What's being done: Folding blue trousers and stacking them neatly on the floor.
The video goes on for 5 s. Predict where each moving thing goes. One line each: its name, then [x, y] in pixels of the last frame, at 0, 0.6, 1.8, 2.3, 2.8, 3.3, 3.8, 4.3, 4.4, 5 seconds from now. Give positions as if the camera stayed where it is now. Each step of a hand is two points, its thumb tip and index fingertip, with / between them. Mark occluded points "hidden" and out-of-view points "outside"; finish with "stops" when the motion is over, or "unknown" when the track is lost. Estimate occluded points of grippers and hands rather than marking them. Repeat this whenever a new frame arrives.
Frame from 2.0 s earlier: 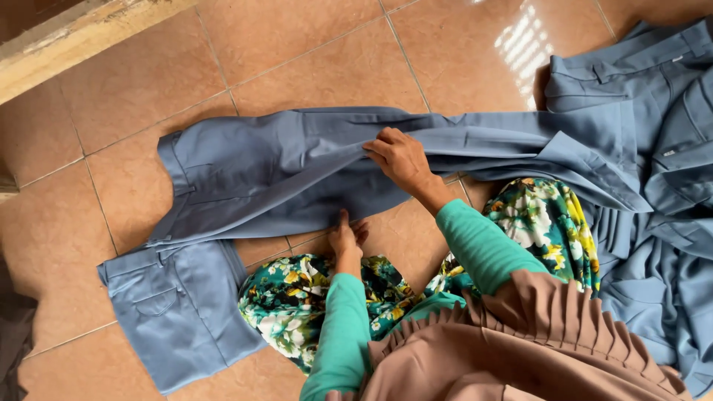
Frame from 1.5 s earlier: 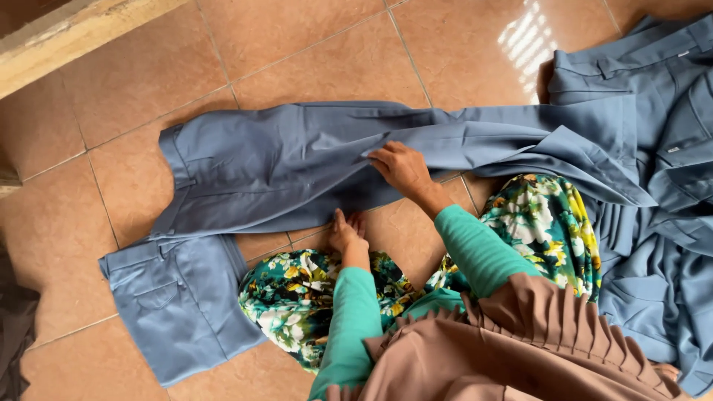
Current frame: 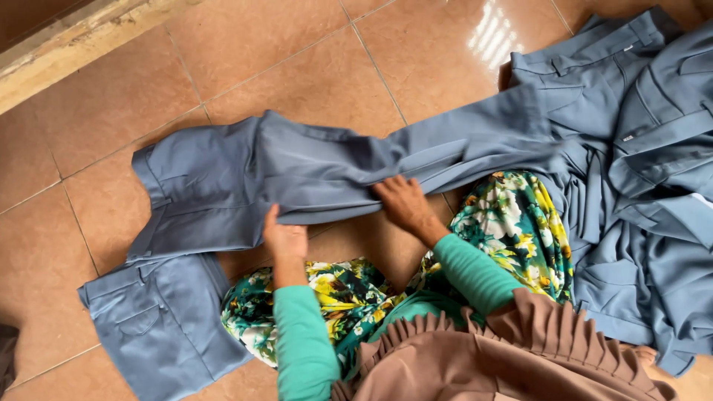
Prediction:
blue trousers: [334, 173] [312, 167] [310, 168] [309, 149] [300, 184] [308, 181] [360, 166] [306, 169] [303, 168] [334, 164]
left hand: [270, 203]/[277, 197] [161, 243]/[180, 232] [303, 208]/[303, 203] [259, 201]/[259, 197] [294, 239]/[292, 227] [326, 207]/[323, 192] [450, 180]/[444, 163] [307, 185]/[304, 183] [317, 191]/[301, 177] [358, 212]/[352, 192]
right hand: [383, 198]/[380, 192] [410, 179]/[400, 176] [443, 114]/[449, 110] [458, 98]/[459, 67] [446, 150]/[457, 136] [450, 149]/[461, 136] [544, 86]/[552, 17] [379, 165]/[382, 132] [427, 160]/[434, 133] [466, 148]/[472, 133]

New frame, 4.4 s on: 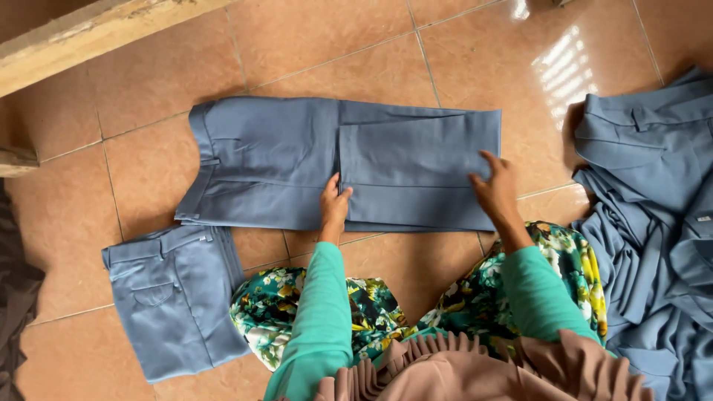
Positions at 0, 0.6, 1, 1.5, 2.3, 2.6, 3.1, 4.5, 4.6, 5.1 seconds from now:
blue trousers: [343, 164] [374, 166] [400, 181] [388, 193] [372, 212] [339, 225] [405, 186] [148, 325] [173, 322] [168, 332]
left hand: [351, 188]/[338, 172] [388, 216]/[385, 195] [392, 201]/[400, 195] [337, 224]/[327, 222] [339, 253]/[341, 249] [339, 222]/[331, 207] [391, 250]/[397, 273] [203, 388]/[196, 387] [218, 386]/[210, 385] [225, 386]/outside
right hand: [469, 177]/[482, 152] [518, 173]/[526, 160] [434, 176]/[439, 144] [428, 234]/[436, 203] [442, 256]/[419, 224] [415, 263]/[406, 256] [431, 252]/[437, 237] [216, 236]/[224, 217] [226, 245]/[240, 222] [227, 249]/[223, 219]

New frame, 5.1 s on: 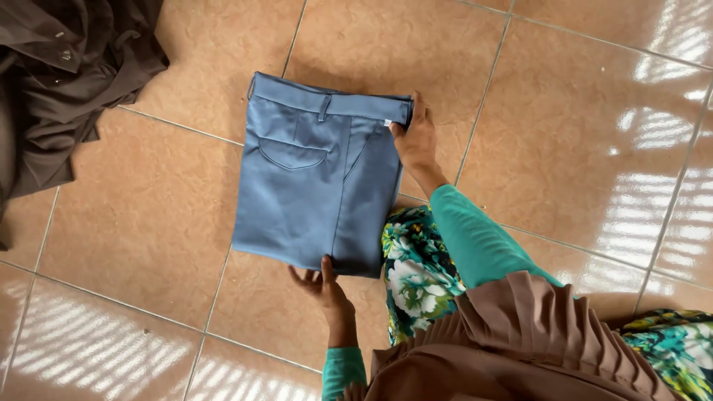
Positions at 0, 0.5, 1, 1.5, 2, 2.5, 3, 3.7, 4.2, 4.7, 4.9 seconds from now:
blue trousers: [321, 175] [318, 182] [344, 122] stops
left hand: [327, 253]/[289, 262] [367, 172]/[346, 150] [434, 145]/[415, 121] [505, 170]/[494, 144] [604, 215]/[599, 184] [700, 285]/outside outside outside outside/[709, 266] outside outside
right hand: [392, 125]/[415, 91] [381, 152]/[386, 115] [451, 147]/[470, 113] [540, 191]/[573, 165] [635, 240]/[675, 225] outside outside outside outside outside outside

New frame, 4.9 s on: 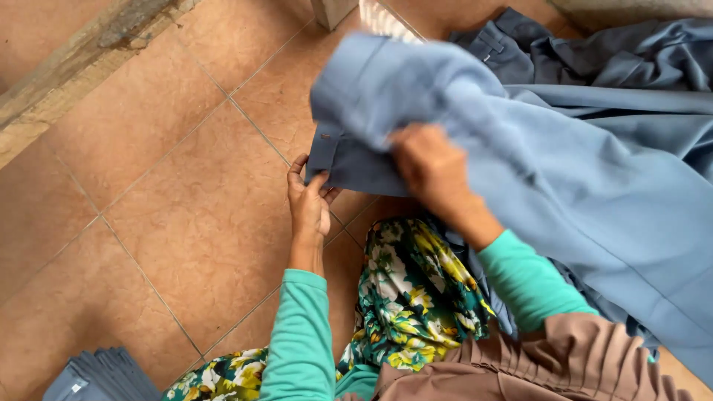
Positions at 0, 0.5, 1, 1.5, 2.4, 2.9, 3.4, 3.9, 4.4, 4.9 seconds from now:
blue trousers: [546, 178] [530, 193] [454, 171] [348, 208] [269, 212] [244, 205] [260, 213] [245, 223] [244, 217] [245, 211]
left hand: [328, 168]/[305, 155] [353, 187]/[346, 200] [241, 234]/[251, 242] [146, 348]/[151, 357] [87, 291]/[131, 270] [116, 297]/[161, 284] [186, 289]/[188, 310] [119, 322]/[82, 344] [277, 225]/[266, 210] [279, 222]/[268, 207]
right hand: [401, 147]/[394, 144] [405, 219]/[409, 188] [327, 214]/[303, 190] [288, 302]/[262, 295] [389, 179]/[381, 176] [379, 105]/[364, 104] [398, 155]/[388, 143] [365, 174]/[369, 150] [318, 193]/[310, 169] [338, 164]/[338, 145]

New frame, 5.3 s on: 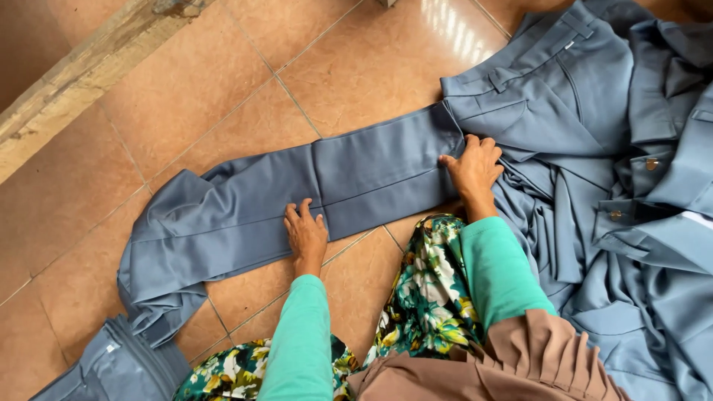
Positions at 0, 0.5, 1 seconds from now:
blue trousers: [290, 204] [300, 199] [300, 228]
left hand: [320, 219]/[309, 203] [323, 219]/[313, 202] [242, 208]/[241, 197]
right hand: [443, 158]/[466, 143] [463, 147]/[473, 139] [465, 157]/[474, 133]

